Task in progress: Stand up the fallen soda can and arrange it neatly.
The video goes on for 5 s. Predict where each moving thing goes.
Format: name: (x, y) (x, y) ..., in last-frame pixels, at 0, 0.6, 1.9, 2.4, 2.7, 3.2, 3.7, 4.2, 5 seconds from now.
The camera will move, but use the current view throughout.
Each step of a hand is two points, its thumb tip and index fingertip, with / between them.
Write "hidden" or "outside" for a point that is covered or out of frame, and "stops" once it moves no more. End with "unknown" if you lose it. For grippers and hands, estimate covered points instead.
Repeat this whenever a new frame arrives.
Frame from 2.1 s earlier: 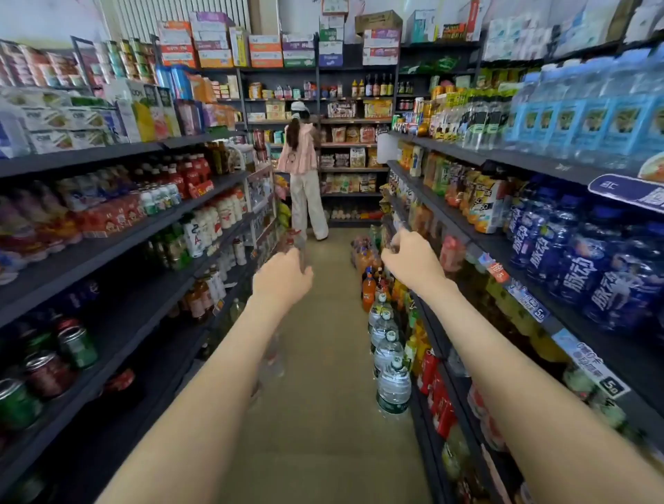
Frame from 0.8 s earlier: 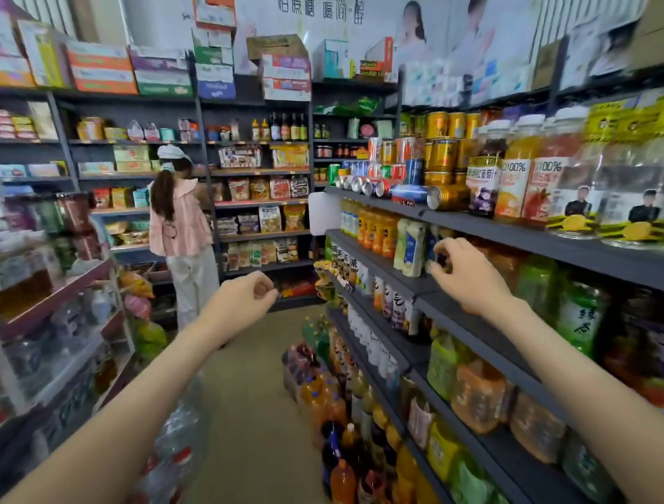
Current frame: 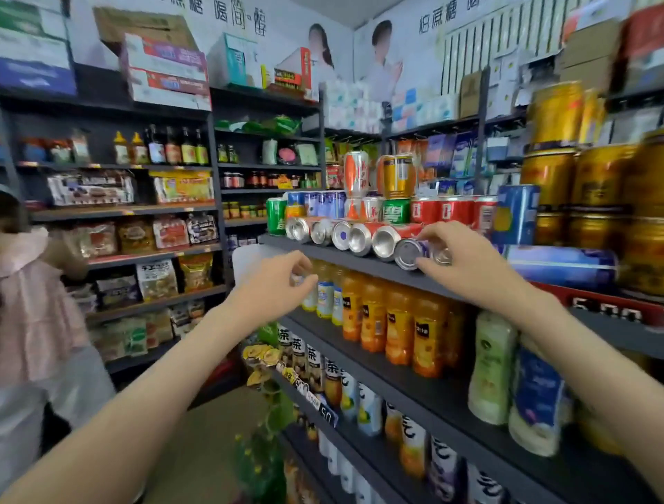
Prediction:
orange and white soda can: (326, 232) (326, 232) (315, 233) (301, 217) (287, 203) (293, 208) (300, 216) (275, 207) (275, 207)
gold Red Bull can: (304, 229) (304, 229) (304, 229) (304, 229) (304, 229) (303, 228) (302, 227) (278, 217) (269, 216)
left hand: (318, 271)/(315, 264) (275, 229)/(278, 208) (282, 225)/(286, 223) (290, 207)/(307, 219) (290, 205)/(297, 200) (294, 219)/(302, 200) (302, 230)/(301, 207) (278, 219)/(278, 211) (269, 224)/(268, 195)
right hand: (418, 257)/(418, 236) (314, 214)/(326, 193) (303, 248)/(306, 224) (290, 233)/(292, 206) (267, 199)/(286, 183) (295, 204)/(300, 200) (302, 212)/(313, 213) (289, 199)/(302, 187) (273, 217)/(286, 201)

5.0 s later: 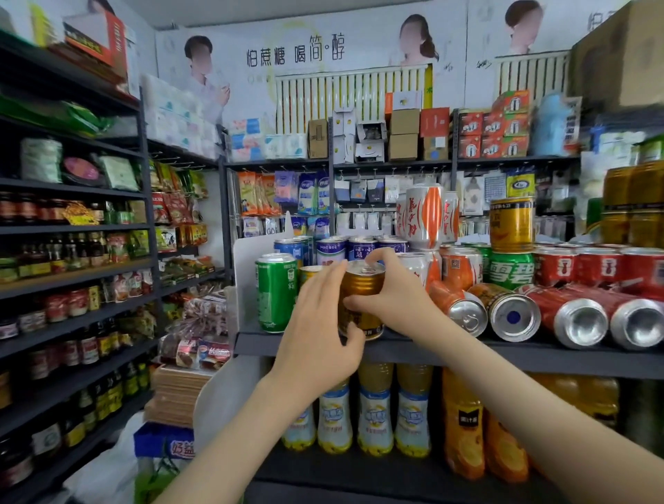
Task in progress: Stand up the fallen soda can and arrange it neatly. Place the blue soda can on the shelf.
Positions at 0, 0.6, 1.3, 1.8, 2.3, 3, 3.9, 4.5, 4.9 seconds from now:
gold Red Bull can: (363, 300) (352, 301) (351, 292) stops
green Sprite can: (276, 292) (276, 290) (278, 273) (275, 278) (259, 292) (272, 289) stops
blue can with green rim: (294, 249) (294, 249) (294, 249) (294, 249) (294, 249) (294, 249) (294, 249) (276, 240) (283, 238)
left hand: (357, 318)/(348, 255) (299, 285)/(257, 258) (283, 293)/(270, 246) (251, 265)/(253, 270) (276, 290)/(264, 275) (289, 287)/(244, 259) (254, 232)/(254, 226) (249, 227)/(251, 219) (243, 232)/(248, 226)
right hand: (343, 300)/(362, 261) (339, 293)/(353, 266) (275, 251)/(272, 274) (266, 290)/(265, 281) (290, 291)/(293, 255) (344, 284)/(337, 250) (288, 231)/(297, 218) (267, 247)/(300, 249) (271, 230)/(296, 232)

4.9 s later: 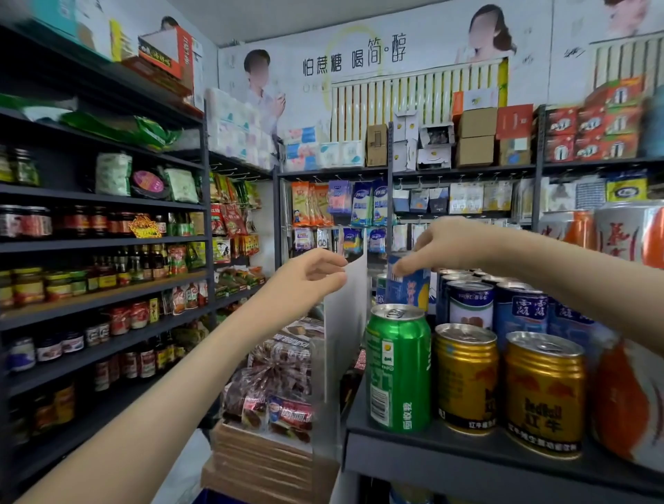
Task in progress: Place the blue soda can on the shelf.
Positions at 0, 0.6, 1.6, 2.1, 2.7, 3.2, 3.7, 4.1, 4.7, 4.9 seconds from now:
blue can with green rim: (408, 283) (434, 186) (385, 243) (390, 259) (412, 300) stops
light blue almond drink can: (470, 307) (470, 307) (470, 307) (470, 307) (470, 307) (471, 306) (483, 304) (506, 227) (507, 208) (509, 228)
left hand: (348, 272)/(351, 261) (389, 227)/(383, 222) (382, 207)/(377, 183) (401, 225)/(395, 204) (432, 298)/(424, 277) (435, 294)/(418, 277) (477, 279)/(459, 258) (483, 257)/(467, 234) (491, 156)/(484, 154) (526, 177)/(510, 160)
right hand: (388, 270)/(414, 270) (458, 141)/(463, 162) (439, 222)/(437, 249) (437, 265)/(440, 261) (442, 301)/(465, 279) (463, 308)/(430, 270) (471, 306)/(445, 271) (528, 200)/(514, 177) (513, 240)/(504, 215) (508, 246)/(498, 219)

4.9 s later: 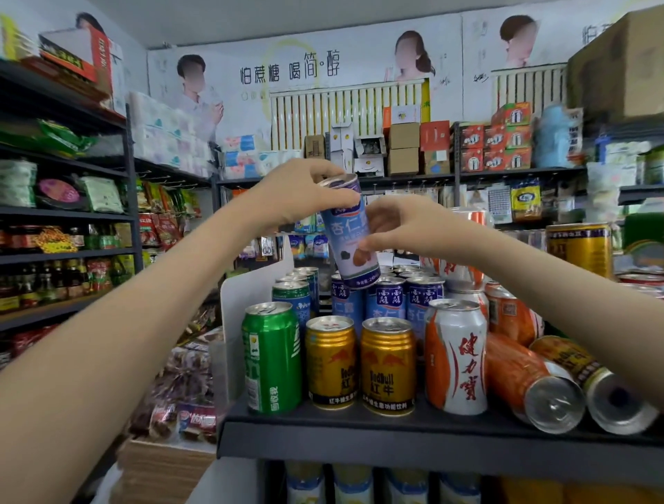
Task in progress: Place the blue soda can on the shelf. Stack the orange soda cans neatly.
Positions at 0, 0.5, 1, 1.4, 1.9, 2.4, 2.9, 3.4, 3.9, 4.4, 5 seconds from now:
light blue almond drink can: (350, 233) (337, 269) (351, 301) stops
orange and white soda can: (464, 260) (464, 260) (464, 260) (464, 260) (464, 260) (464, 260) (472, 249) (467, 250) (511, 197) (477, 204) (471, 242)
left hand: (361, 191)/(356, 176) (354, 242)/(348, 219) (375, 299)/(365, 274) (370, 295)/(362, 270) (411, 270)/(405, 245) (519, 305)/(500, 274) (464, 239)/(448, 227) (425, 240)/(415, 242) (475, 199)/(474, 241) (498, 189)/(472, 187) (496, 242)/(467, 219)
right hand: (352, 247)/(352, 225) (366, 263)/(360, 252) (390, 278)/(387, 271) (389, 285)/(388, 276) (439, 277)/(437, 261) (576, 338)/(551, 288) (449, 250)/(481, 229) (444, 252)/(458, 255) (483, 219)/(510, 158) (514, 224)/(491, 175) (489, 253)/(491, 193)

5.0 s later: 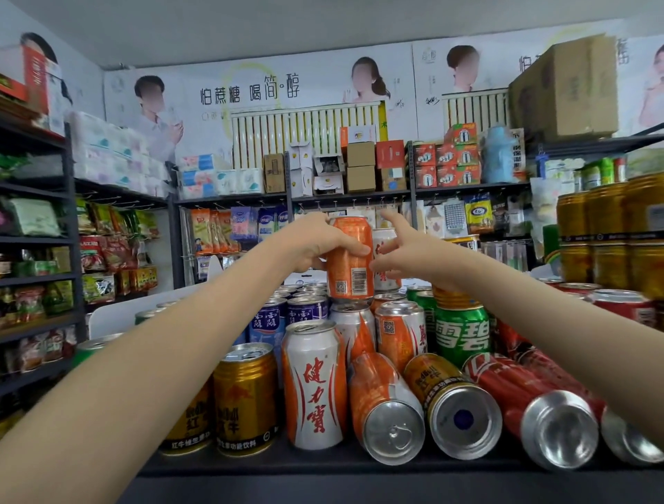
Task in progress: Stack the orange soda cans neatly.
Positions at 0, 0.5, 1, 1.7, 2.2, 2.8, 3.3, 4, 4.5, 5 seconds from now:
orange and white soda can: (386, 409) (386, 409) (386, 409) (381, 405) (383, 397) (378, 380) stops
orange and white soda can: (400, 331) (400, 331) (400, 331) (400, 331) (400, 331) (400, 331) (400, 331) (405, 331) (401, 322) (409, 235)
left hand: (370, 257)/(353, 234) (369, 268)/(359, 246) (363, 269)/(339, 241) (351, 355)/(315, 325) (337, 355)/(311, 320) (353, 360)/(340, 312) (368, 357)/(358, 309) (387, 325)/(388, 305) (390, 349)/(397, 313) (400, 349)/(407, 291)
right hand: (367, 269)/(375, 208) (346, 296)/(358, 225) (354, 298)/(378, 223) outside/(400, 390) (380, 437)/(397, 369) (355, 327)/(375, 328) (390, 302)/(394, 270) (377, 337)/(375, 299) (382, 326)/(382, 282) (394, 232)/(403, 190)

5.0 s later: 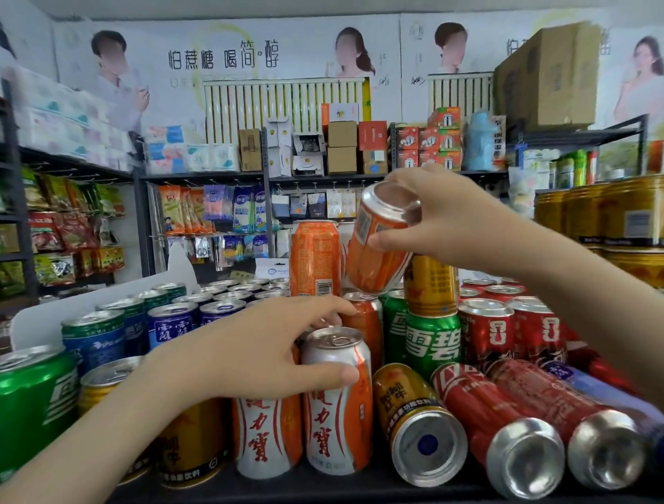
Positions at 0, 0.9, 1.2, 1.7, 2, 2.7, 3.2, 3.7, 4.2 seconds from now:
orange and white soda can: (381, 238) (397, 256) (404, 270) (384, 301) (373, 315) (366, 330) (369, 330) (378, 357) (378, 357)
gold Red Bull can: (418, 425) (418, 425) (418, 425) (418, 425) (418, 425) (418, 425) (418, 425) (418, 425) (401, 429)
left hand: (361, 377)/(374, 303) (441, 262)/(403, 200) (438, 257)/(396, 188) (330, 364)/(343, 304) (331, 385)/(350, 324) (325, 387)/(353, 334) (329, 396)/(356, 334) (352, 420)/(340, 327) outside/(393, 487)
right hand: (363, 236)/(376, 185) (396, 289)/(408, 145) (380, 285)/(371, 179) (360, 319)/(373, 233) (350, 330)/(360, 262) (347, 352)/(354, 306) (353, 345)/(354, 315) (373, 442)/(386, 357) (415, 497)/(420, 430)

